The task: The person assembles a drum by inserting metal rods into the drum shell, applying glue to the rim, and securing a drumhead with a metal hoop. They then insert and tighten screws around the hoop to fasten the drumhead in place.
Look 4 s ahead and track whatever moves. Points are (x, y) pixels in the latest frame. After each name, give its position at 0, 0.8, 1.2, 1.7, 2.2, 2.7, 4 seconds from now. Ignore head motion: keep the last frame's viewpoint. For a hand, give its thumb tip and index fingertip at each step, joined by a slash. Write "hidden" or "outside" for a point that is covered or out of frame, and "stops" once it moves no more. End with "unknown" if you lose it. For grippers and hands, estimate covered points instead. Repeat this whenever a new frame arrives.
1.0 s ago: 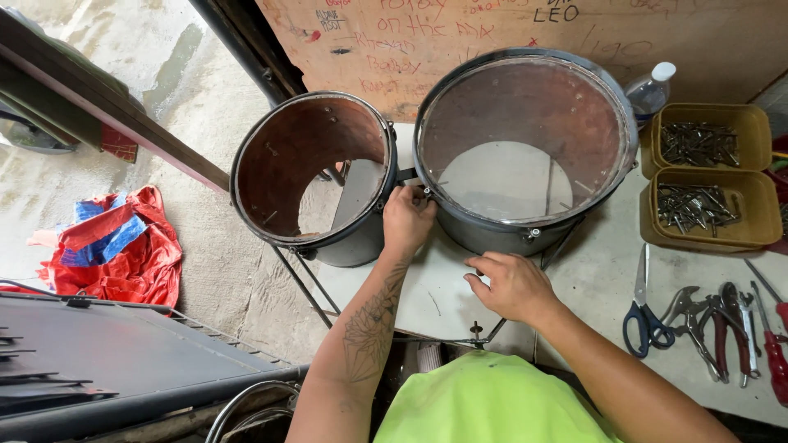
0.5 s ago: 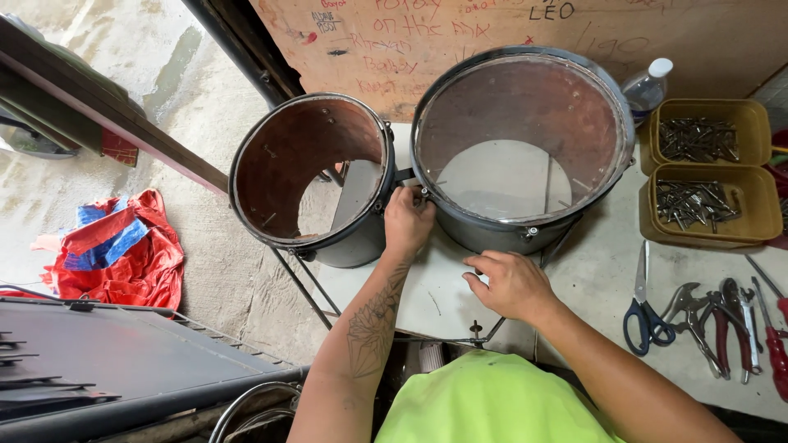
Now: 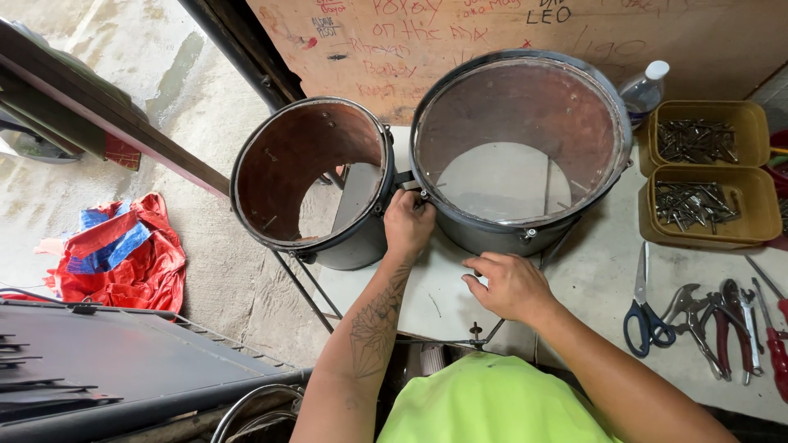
small metal screw: (475, 272) (474, 272) (455, 238) (435, 193) (463, 270) (463, 269) (425, 181)
left hand: (427, 207)/(421, 203) (406, 197)/(415, 185) (422, 222)/(427, 195) (422, 190)/(418, 181) (419, 187)/(413, 182) (422, 189)/(426, 180) (396, 182)/(394, 174)
right hand: (468, 279)/(465, 266) (466, 278)/(466, 265) (450, 244)/(448, 234) (425, 197)/(421, 192) (460, 271)/(457, 266) (458, 271)/(457, 265) (417, 199)/(406, 156)

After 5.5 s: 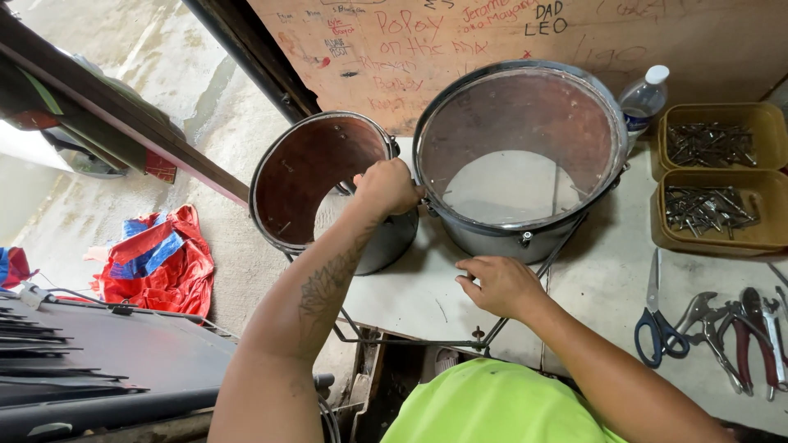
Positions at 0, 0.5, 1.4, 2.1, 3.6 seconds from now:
left hand: (426, 188)/(401, 188) (426, 192)/(407, 191) (419, 188)/(399, 191) (430, 186)/(407, 192) (413, 198)/(414, 195)

